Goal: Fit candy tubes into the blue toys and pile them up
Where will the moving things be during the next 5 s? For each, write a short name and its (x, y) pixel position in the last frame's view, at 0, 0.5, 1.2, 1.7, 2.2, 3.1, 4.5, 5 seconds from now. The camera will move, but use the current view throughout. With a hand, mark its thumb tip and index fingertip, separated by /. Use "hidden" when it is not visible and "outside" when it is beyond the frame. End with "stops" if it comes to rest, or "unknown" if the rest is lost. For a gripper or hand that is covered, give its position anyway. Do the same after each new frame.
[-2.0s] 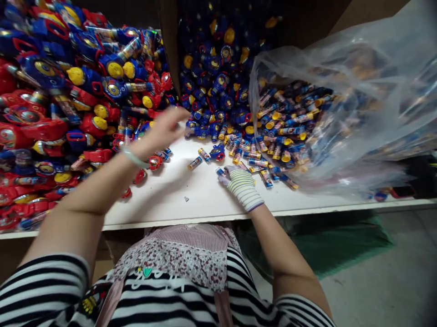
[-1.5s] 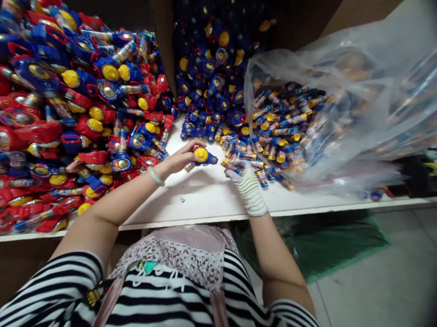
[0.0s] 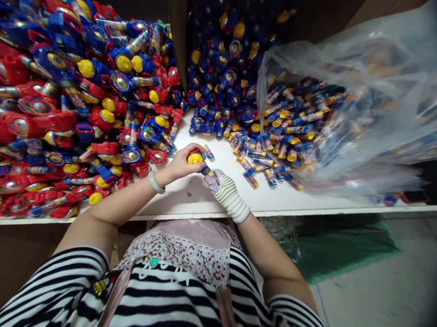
blue toy with yellow cap: (197, 163) (192, 160) (192, 163) (180, 163) hidden hidden hidden hidden
candy tube: (212, 178) (212, 176) (208, 184) (195, 184) hidden hidden hidden hidden
blue toy with yellow cap: hidden hidden hidden hidden hidden (190, 154) (193, 161) outside
candy tube: (199, 159) (199, 159) (199, 159) (199, 159) (199, 159) (211, 167) (208, 181) hidden
candy tube: (208, 153) (208, 153) (208, 153) (208, 153) (208, 153) (208, 153) (208, 153) (223, 161)
left hand: (205, 164)/(204, 153) (202, 160)/(198, 154) (201, 167)/(200, 157) (188, 161)/(185, 152) (157, 88)/(146, 60) (195, 149)/(192, 146) (199, 158)/(198, 152) (76, 35)/outside
right hand: (204, 175)/(206, 178) (204, 176)/(206, 173) (206, 174)/(202, 188) (195, 176)/(189, 186) (200, 161)/(196, 157) (207, 170)/(208, 164) (202, 169)/(199, 181) (223, 170)/(224, 161)

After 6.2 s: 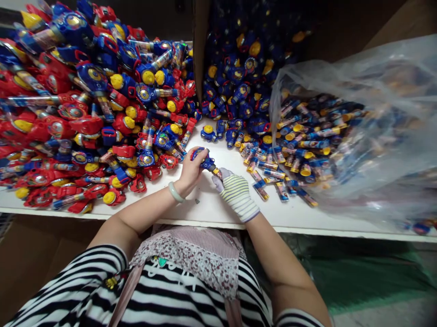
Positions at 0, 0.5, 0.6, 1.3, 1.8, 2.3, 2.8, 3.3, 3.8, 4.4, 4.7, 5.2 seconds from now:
blue toy with yellow cap: (204, 161) (203, 162) (205, 164) (177, 114) hidden hidden hidden hidden hidden hidden hidden hidden
candy tube: (219, 175) (217, 181) (218, 181) (190, 136) hidden hidden hidden hidden hidden hidden hidden hidden
blue toy with yellow cap: (208, 134) (208, 134) (208, 134) (208, 134) (208, 134) (215, 155) (206, 166) (208, 168) (208, 170) hidden hidden hidden
candy tube: hidden hidden hidden hidden (257, 180) (245, 188) (227, 179) (222, 185) (218, 193) hidden hidden hidden
blue toy with yellow cap: hidden hidden hidden hidden hidden hidden hidden hidden hidden hidden (223, 124) (212, 156)
candy tube: hidden hidden hidden hidden hidden hidden hidden hidden hidden hidden (257, 177) (233, 175)
left hand: (207, 149)/(203, 150) (209, 156)/(204, 151) (209, 155)/(203, 150) (184, 102)/(178, 100) (187, 104)/(184, 96) (220, 154)/(214, 148) (212, 161)/(211, 155) (214, 169)/(215, 158) (216, 174)/(218, 162) (174, 122)/(178, 115) (224, 124)/(226, 114) (213, 159)/(213, 147)
right hand: (215, 176)/(218, 172) (211, 176)/(210, 180) (209, 179)/(212, 181) (215, 172)/(215, 159) (251, 182)/(251, 176) (240, 189)/(239, 184) (221, 181)/(223, 174) (213, 183)/(214, 188) (218, 181)/(209, 195) (241, 178)/(239, 172) (255, 176)/(257, 171) (231, 177)/(230, 169)

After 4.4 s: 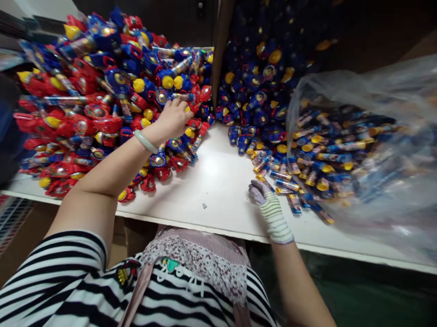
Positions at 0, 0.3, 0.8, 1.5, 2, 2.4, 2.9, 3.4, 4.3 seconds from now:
blue toy with yellow cap: hidden (236, 130) (223, 162) (216, 176) (216, 169) (215, 173) (219, 171) (218, 180) (217, 160)
candy tube: hidden (268, 187) (244, 183) (227, 198) (229, 189) (228, 194) (231, 192) (229, 197) (227, 181)
left hand: (189, 126)/(193, 119) (238, 131)/(240, 121) (224, 165)/(224, 153) (218, 184)/(223, 167) (222, 172)/(219, 159) (222, 179)/(221, 162) (225, 177)/(224, 161) (225, 187)/(227, 170) (222, 165)/(221, 146)
right hand: (252, 187)/(250, 181) (266, 186)/(269, 180) (241, 185)/(240, 176) (225, 190)/(219, 198) (222, 186)/(222, 185) (223, 186)/(221, 196) (223, 186)/(223, 186) (231, 183)/(217, 199) (231, 183)/(225, 183)

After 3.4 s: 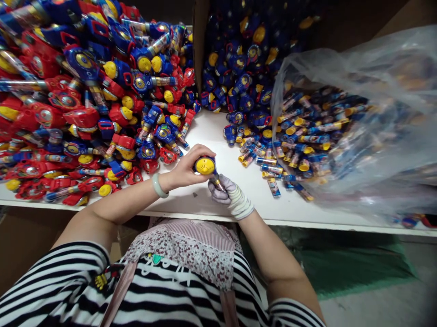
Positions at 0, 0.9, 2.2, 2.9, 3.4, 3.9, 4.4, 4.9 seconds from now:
blue toy with yellow cap: (206, 167) (204, 147) hidden hidden hidden hidden hidden hidden
candy tube: (218, 183) (216, 168) hidden hidden hidden hidden hidden hidden
blue toy with yellow cap: (230, 134) (230, 134) (216, 154) (211, 157) (191, 145) hidden hidden hidden
candy tube: hidden hidden (229, 170) (225, 181) (202, 169) hidden hidden hidden
candy tube: hidden hidden (232, 140) (232, 140) (211, 141) (197, 142) (220, 162) (228, 172)
left hand: (213, 174)/(214, 156) (208, 151)/(207, 132) (221, 153)/(216, 146) (217, 159)/(213, 149) (194, 135)/(189, 126) unknown
right hand: (219, 169)/(206, 187) (220, 170)/(214, 170) (225, 169)/(224, 166) (225, 170)/(214, 183) (206, 161)/(197, 166) (199, 142)/(196, 140) (220, 166)/(218, 161) (228, 174)/(226, 170)

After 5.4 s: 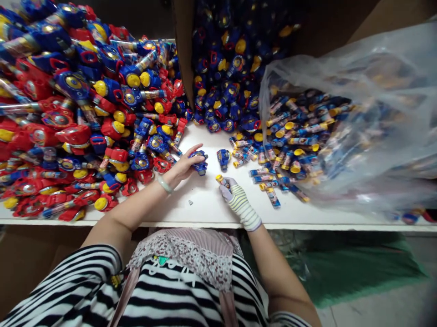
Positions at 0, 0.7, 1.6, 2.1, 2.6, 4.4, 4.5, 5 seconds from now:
blue toy with yellow cap: (199, 162) (194, 169) (195, 167) (166, 136) hidden hidden hidden hidden
candy tube: (224, 182) (208, 192) (203, 191) (183, 158) hidden hidden hidden hidden
blue toy with yellow cap: (223, 159) (223, 159) (223, 159) (223, 159) (223, 159) hidden outside hidden
candy tube: hidden hidden hidden hidden hidden (246, 199) (245, 201) (237, 193)
left hand: (206, 157)/(202, 150) (199, 163)/(195, 156) (199, 160)/(198, 155) (181, 138)/(182, 148) (209, 143)/(210, 134) unknown
right hand: (220, 184)/(219, 179) (205, 181)/(197, 191) (204, 176)/(193, 195) (192, 179)/(189, 175) (260, 193)/(265, 187) (246, 205)/(245, 194) (247, 204)/(245, 197) (234, 191)/(233, 185)

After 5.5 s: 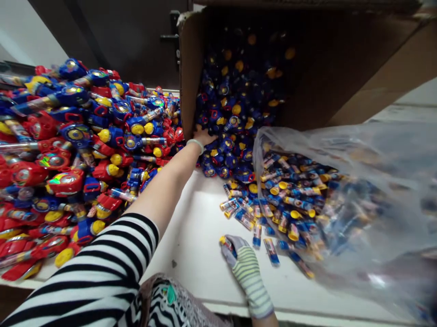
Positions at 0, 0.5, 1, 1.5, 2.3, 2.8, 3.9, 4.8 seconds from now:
blue toy with yellow cap: hidden hidden (198, 224) (187, 233) (154, 199) hidden hidden hidden
candy tube: (228, 246) (227, 240) (225, 244) (208, 246) (181, 212) hidden hidden hidden
blue toy with yellow cap: hidden hidden (196, 236) (196, 236) (196, 236) (196, 236) (185, 236) hidden
candy tube: hidden hidden hidden hidden hidden (236, 213) (200, 259) hidden
blue toy with red trim: hidden (207, 213) (190, 277) stops
left hand: (217, 137)/(208, 131) (221, 178)/(219, 170) (189, 229)/(202, 212) (191, 234)/(195, 226) (167, 219)/(172, 200) unknown
right hand: (225, 244)/(223, 237) (223, 240)/(223, 231) (218, 246)/(218, 228) (202, 250)/(204, 236) (203, 240)/(201, 221) (233, 217)/(231, 205) (199, 247)/(187, 254) (229, 227)/(227, 216)

